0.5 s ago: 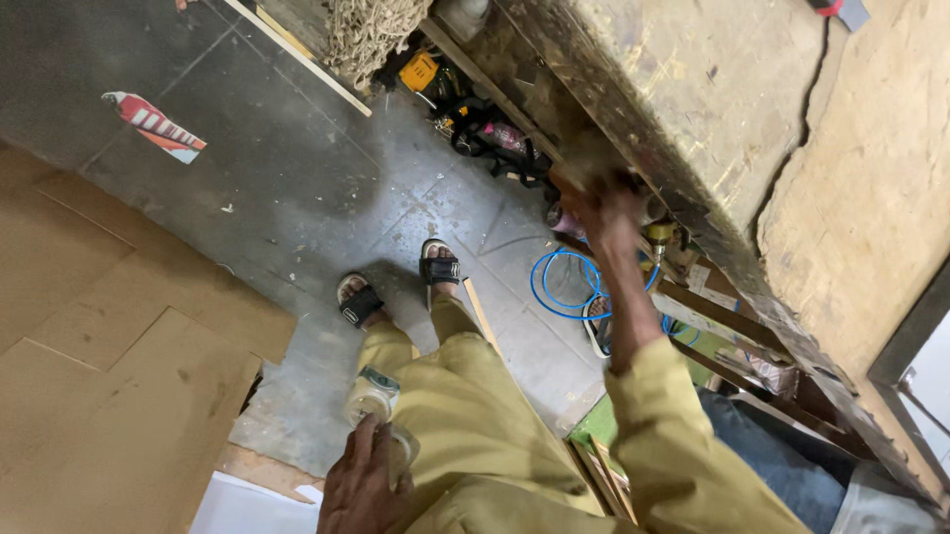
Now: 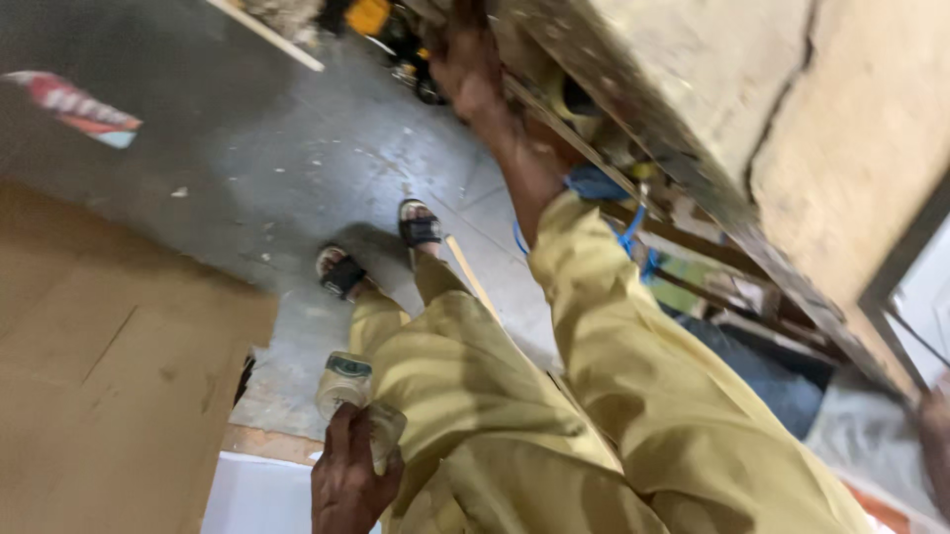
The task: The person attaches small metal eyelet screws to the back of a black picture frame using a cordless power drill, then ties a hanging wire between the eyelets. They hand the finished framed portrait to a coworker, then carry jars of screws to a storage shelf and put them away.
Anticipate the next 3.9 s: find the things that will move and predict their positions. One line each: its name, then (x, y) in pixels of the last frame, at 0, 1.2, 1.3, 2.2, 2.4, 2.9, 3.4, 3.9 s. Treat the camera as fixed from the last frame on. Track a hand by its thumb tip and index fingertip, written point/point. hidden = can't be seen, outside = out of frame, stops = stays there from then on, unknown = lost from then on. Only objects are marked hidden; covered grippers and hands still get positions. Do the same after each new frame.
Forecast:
clear screw jar with green label: (344, 384) (378, 301) (398, 253) (508, 39) (511, 31) stops
clear plastic screw jar: (380, 433) hidden hidden (463, 215) (491, 170) (547, 67) (549, 64) (549, 58)
left hand: (392, 447)/(372, 410) (417, 350)/(407, 326) (416, 326)/(417, 290) (468, 218)/(474, 170) (498, 186)/(493, 117) (476, 216)/(443, 183) (422, 380)/(378, 368) (417, 374)/(369, 364)
right hand: (417, 10)/outside (447, 20)/(473, 20) (443, 109)/(459, 95) outside (526, 151)/(533, 104) (544, 99)/(562, 30) (537, 69)/(555, 11) outside

